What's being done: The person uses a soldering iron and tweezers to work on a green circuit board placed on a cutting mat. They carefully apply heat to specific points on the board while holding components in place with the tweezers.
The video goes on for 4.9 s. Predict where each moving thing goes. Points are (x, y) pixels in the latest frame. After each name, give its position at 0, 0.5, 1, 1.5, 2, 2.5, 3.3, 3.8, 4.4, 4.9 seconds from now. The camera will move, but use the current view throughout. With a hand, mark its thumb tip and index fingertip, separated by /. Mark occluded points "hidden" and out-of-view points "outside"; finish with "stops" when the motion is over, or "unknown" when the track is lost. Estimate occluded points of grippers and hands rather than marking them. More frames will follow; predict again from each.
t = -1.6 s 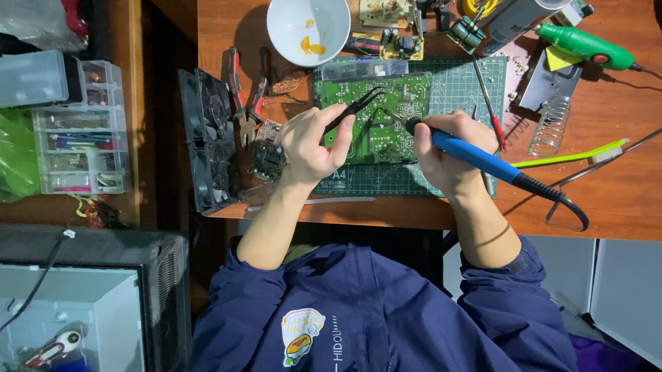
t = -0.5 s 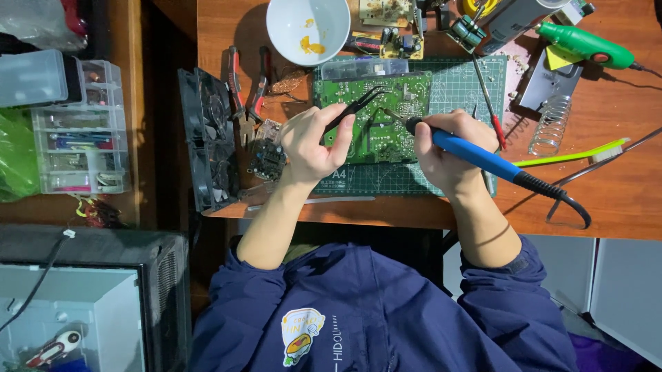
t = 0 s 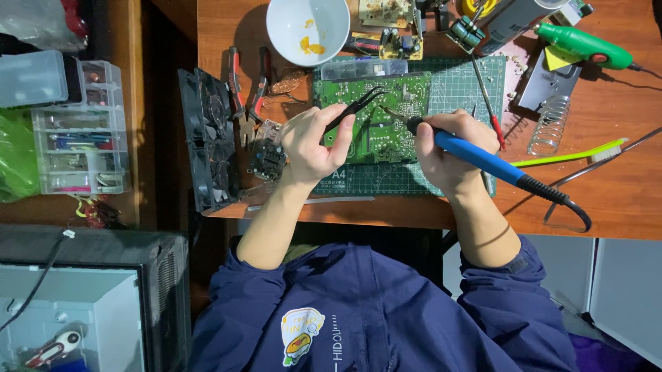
blue soldering iron: (474, 154) (483, 151) (477, 150) (478, 150) (478, 150) (479, 150) (477, 149) (496, 142) (501, 141) (492, 157)
left hand: (352, 116)/(348, 109) (352, 116)/(348, 109) (352, 116)/(348, 109) (351, 116)/(348, 110) (351, 116)/(347, 109) (351, 116)/(347, 109) (352, 116)/(348, 109) (351, 116)/(347, 109) (339, 117)/(337, 105) (350, 118)/(345, 107)
right hand: (420, 120)/(421, 122) (436, 117)/(443, 118) (430, 118)/(435, 120) (429, 119)/(435, 119) (430, 118)/(437, 120) (432, 118)/(437, 120) (430, 117)/(436, 119) (454, 116)/(452, 116) (470, 117)/(464, 117) (456, 129)/(469, 134)

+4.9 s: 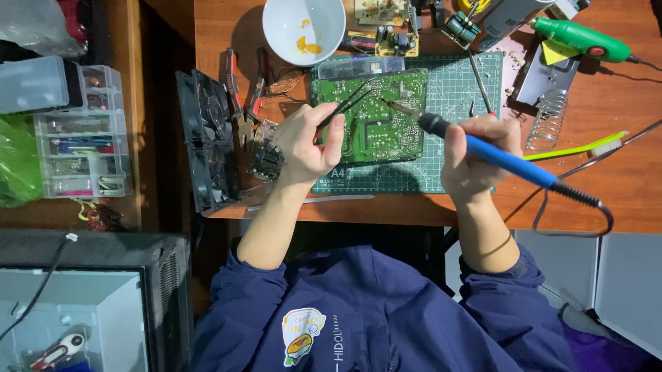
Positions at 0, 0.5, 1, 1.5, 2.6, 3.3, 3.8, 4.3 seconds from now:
blue soldering iron: (489, 153) (476, 159) (471, 158) (471, 158) (473, 160) stops
right hand: (453, 125)/(466, 130) (446, 130)/(456, 139) (443, 129)/(452, 137) (443, 128)/(453, 137) (444, 129)/(453, 139) (442, 133)/(454, 141) stops

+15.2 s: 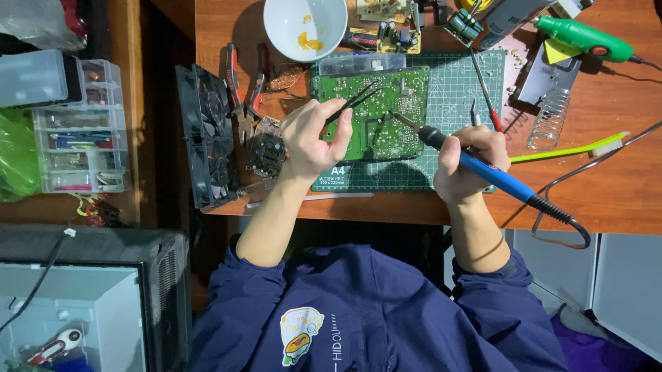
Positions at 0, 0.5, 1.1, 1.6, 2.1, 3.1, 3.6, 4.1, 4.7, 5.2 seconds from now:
right hand: (452, 136)/(458, 141) (448, 139)/(455, 143) (441, 143)/(453, 152) (440, 142)/(450, 150) (444, 142)/(453, 151) (444, 143)/(452, 151) (445, 144)/(453, 153) (446, 139)/(453, 148) stops

